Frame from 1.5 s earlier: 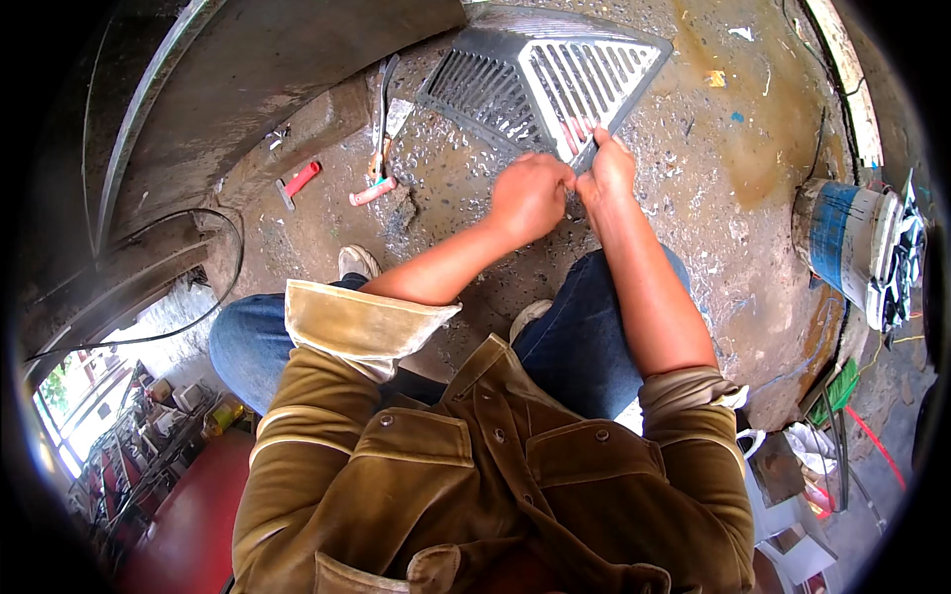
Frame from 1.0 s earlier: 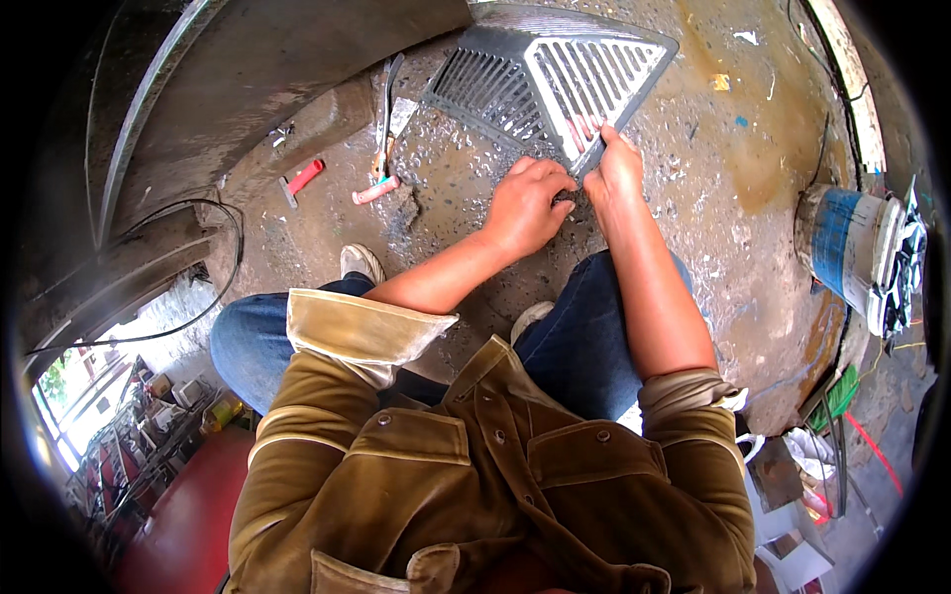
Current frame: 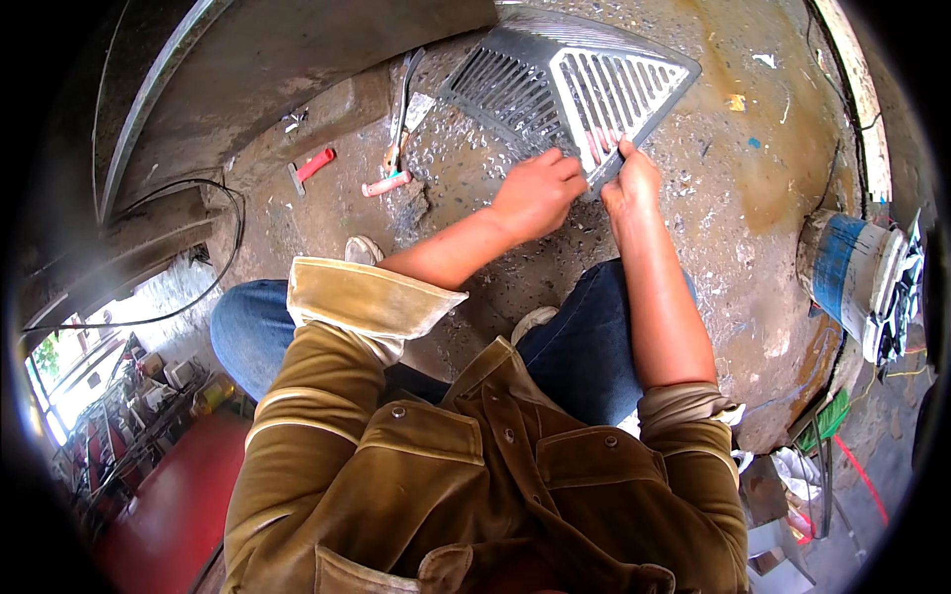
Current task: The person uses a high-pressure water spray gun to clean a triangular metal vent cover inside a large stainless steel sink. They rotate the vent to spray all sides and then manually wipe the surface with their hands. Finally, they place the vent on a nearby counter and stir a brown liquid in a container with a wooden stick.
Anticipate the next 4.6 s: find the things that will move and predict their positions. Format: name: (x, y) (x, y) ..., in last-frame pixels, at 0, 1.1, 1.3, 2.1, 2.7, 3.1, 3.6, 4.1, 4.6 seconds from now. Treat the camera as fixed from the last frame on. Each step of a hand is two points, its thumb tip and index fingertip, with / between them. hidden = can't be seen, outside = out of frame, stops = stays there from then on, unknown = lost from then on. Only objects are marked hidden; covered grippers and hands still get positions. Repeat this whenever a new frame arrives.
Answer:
slotted metal vent cover: (568, 92) (568, 91) (565, 90) (590, 95) (812, 89) hidden hidden hidden hidden
left hand: (560, 195)/(572, 191) (526, 183)/(550, 164) (436, 153)/(460, 129) (383, 208)/(396, 180) (161, 305)/(157, 270) unknown
right hand: (624, 139)/(611, 130) (626, 134)/(612, 127) (627, 134)/(615, 128) (652, 207)/(644, 193) unknown

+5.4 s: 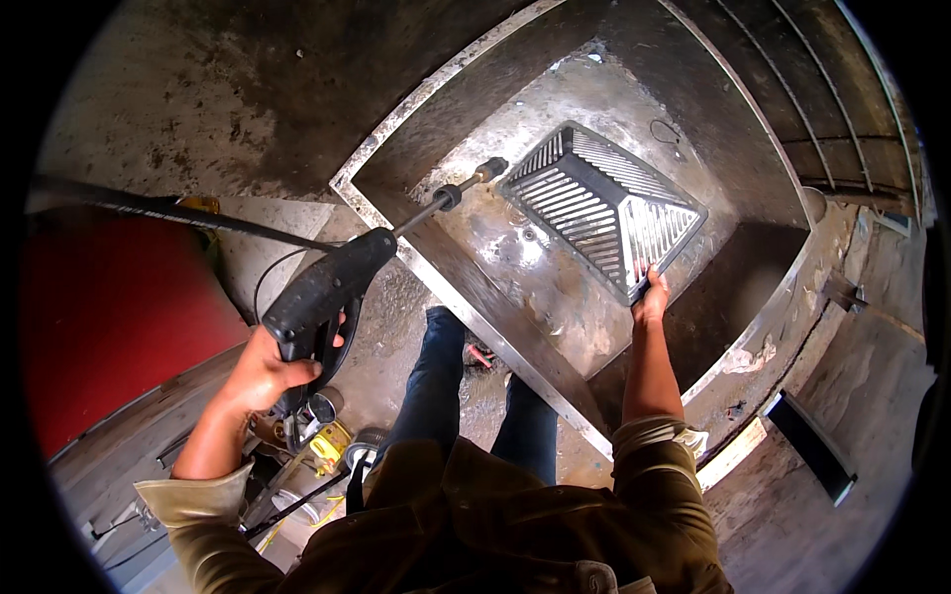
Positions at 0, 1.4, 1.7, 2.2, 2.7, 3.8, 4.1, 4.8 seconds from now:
slotted metal vent cover: (603, 208) (576, 181) (576, 167) (578, 163) (579, 166) (580, 168) (582, 167) (561, 197)
black pressure washer spray gun: (334, 285) (339, 286) (334, 305) (325, 325) (324, 354) (361, 349) (348, 318) (334, 298)
left hand: (311, 375)/(332, 310) (292, 351)/(316, 311) (283, 369)/(312, 323) (282, 380)/(302, 356) (289, 407)/(306, 378) (324, 395)/(332, 372) (324, 370)/(332, 350) (307, 369)/(325, 317)
right hand: (653, 265)/(649, 260) (614, 208)/(611, 210) (605, 188)/(601, 180) (608, 181)/(606, 173) (618, 185)/(614, 177) (618, 189)/(616, 182) (618, 191)/(618, 183) (623, 200)/(622, 191)

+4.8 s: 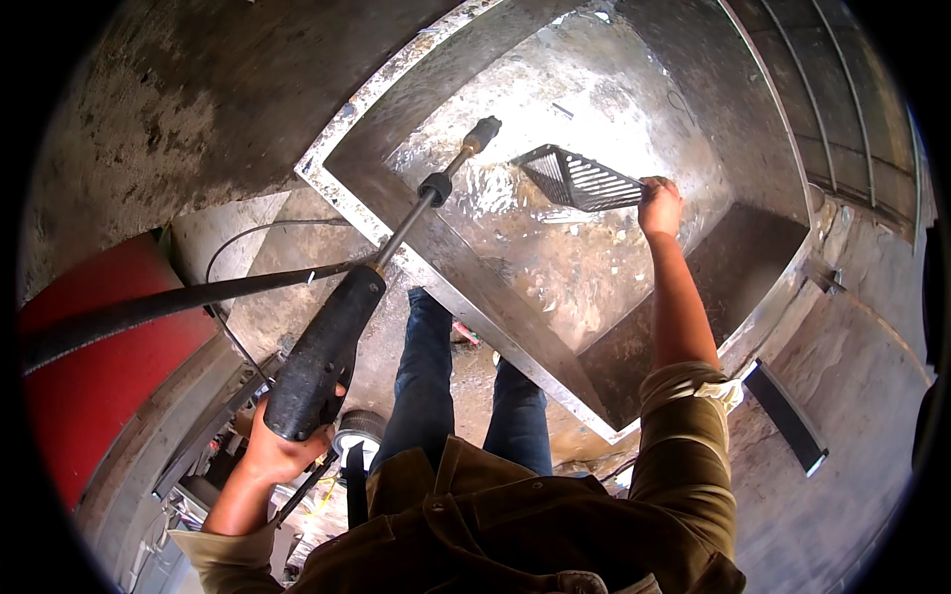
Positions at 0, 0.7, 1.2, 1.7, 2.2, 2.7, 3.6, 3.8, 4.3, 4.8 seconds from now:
slotted metal vent cover: (576, 178) (581, 201) (581, 198) (578, 197) (574, 195) (592, 190) (603, 199) (629, 200) (594, 219) (590, 221)
black pressure washer spray gun: (330, 345) (332, 397) (352, 371) (392, 365) (402, 370) (371, 386) (354, 359) (362, 344) (430, 328) (475, 296)
left hand: (315, 440)/(325, 375) (311, 472)/(327, 425) (327, 455)/(343, 404) (357, 443)/(380, 391) (366, 443)/(388, 395) (341, 458)/(361, 414) (334, 431)/(350, 378) (342, 431)/(359, 376) (394, 400)/(421, 350) (456, 351)/(466, 327)
right hand: (646, 189)/(645, 179) (613, 246)/(617, 241) (620, 239)/(622, 236) (619, 234)/(624, 233) (618, 232)/(620, 231) (633, 215)/(631, 216) (627, 239)/(632, 239) (644, 244)/(649, 241) (604, 262)/(599, 261) (593, 266)/(587, 261)

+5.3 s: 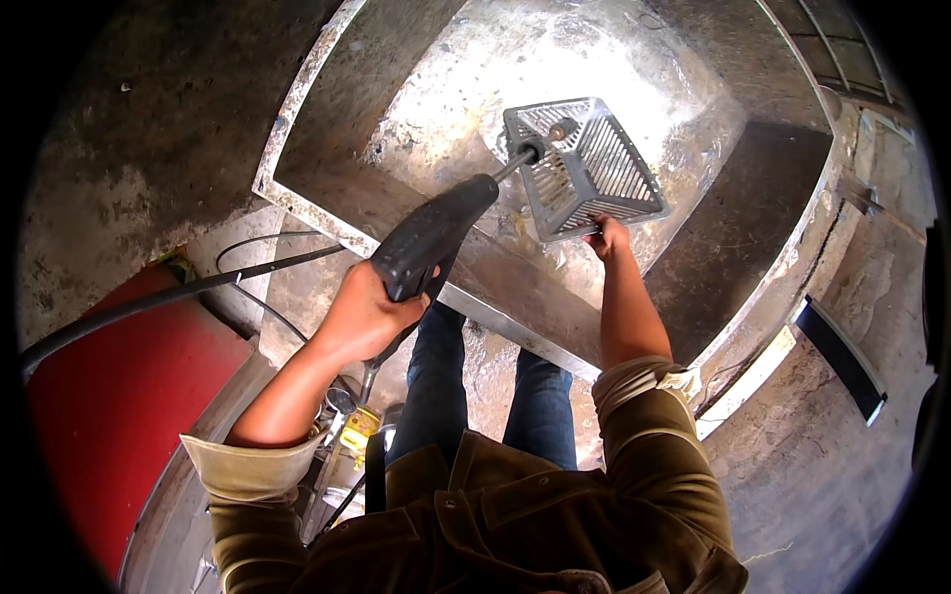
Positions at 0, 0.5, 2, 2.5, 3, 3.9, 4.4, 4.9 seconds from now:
slotted metal vent cover: (582, 169) (585, 170) (590, 127) (590, 126) (579, 126) (575, 126) (574, 123) (569, 143)
black pressure washer spray gun: (434, 238) (480, 184) (337, 320) (304, 321) (336, 393) (336, 390) (331, 398) (307, 365)
left hand: (417, 303)/(432, 259) (459, 238)/(460, 225) (313, 417)/(331, 364) (303, 414)/(307, 352) (310, 458)/(314, 428) (310, 455)/(314, 431) (305, 464)/(314, 437) (300, 442)/(306, 401)
right hand: (593, 216)/(588, 213) (595, 217)/(589, 214) (603, 173)/(613, 170) (604, 170)/(613, 171) (599, 170)/(607, 163) (598, 174)/(609, 164) (604, 179)/(610, 167) (605, 184)/(611, 178)

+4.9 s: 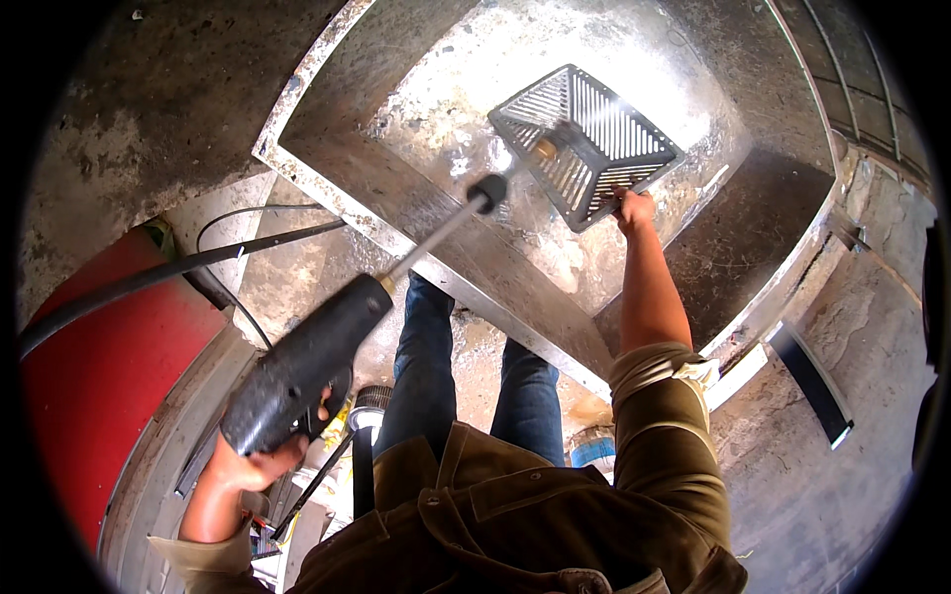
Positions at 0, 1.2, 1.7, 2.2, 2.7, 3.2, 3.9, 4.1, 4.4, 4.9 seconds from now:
slotted metal vent cover: (584, 144) (565, 135) (565, 137) (566, 137) (594, 139) (712, 172) (852, 212) (860, 236) (856, 263) (845, 275)
black pressure washer spray gun: (314, 359) (357, 384) (333, 341) (341, 314) (301, 380) (187, 531) outside outside outside outside
left hand: (303, 445)/(313, 401) (326, 450)/(335, 421) (314, 417)/(315, 392) (326, 390)/(328, 363) (297, 461)/(302, 424) (218, 585)/(200, 554) outside outside outside outside
right hand: (614, 190)/(620, 185) (612, 184)/(613, 172) (613, 183)/(615, 180) (609, 181)/(610, 185) (622, 187)/(618, 185) (718, 269)/(718, 255) (814, 335)/(821, 305) (816, 348)/(824, 316) (808, 370)/(820, 335) (800, 378)/(810, 348)

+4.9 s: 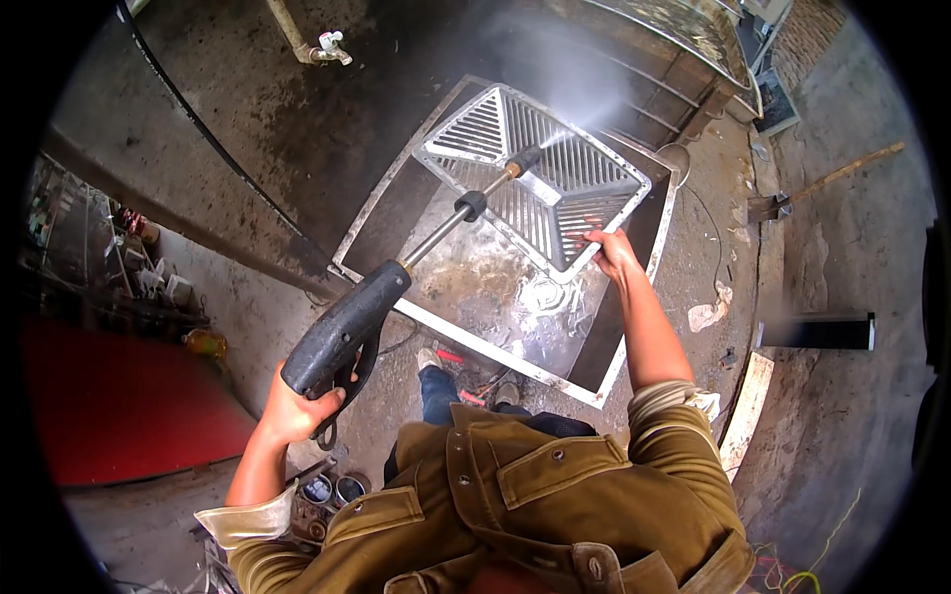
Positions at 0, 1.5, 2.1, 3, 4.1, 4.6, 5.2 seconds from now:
slotted metal vent cover: (535, 180) (557, 160) (546, 159) (542, 159) (594, 182) (591, 186) (581, 207)
black pressure washer spray gun: (349, 325) (361, 348) (385, 331) (376, 331) (329, 331) (355, 325) (308, 176)
left hand: (339, 395)/(350, 359) (339, 420)/(351, 387) (360, 393)/(374, 363) (360, 400)/(371, 370) (319, 398)/(329, 366) (334, 387)/(344, 365) (286, 241)/(284, 194)
right hand: (586, 234)/(585, 222) (606, 213)/(606, 197) (605, 219)/(604, 198) (604, 220)/(601, 196) (624, 231)/(622, 222) (624, 240)/(622, 230) (623, 267)/(627, 250)

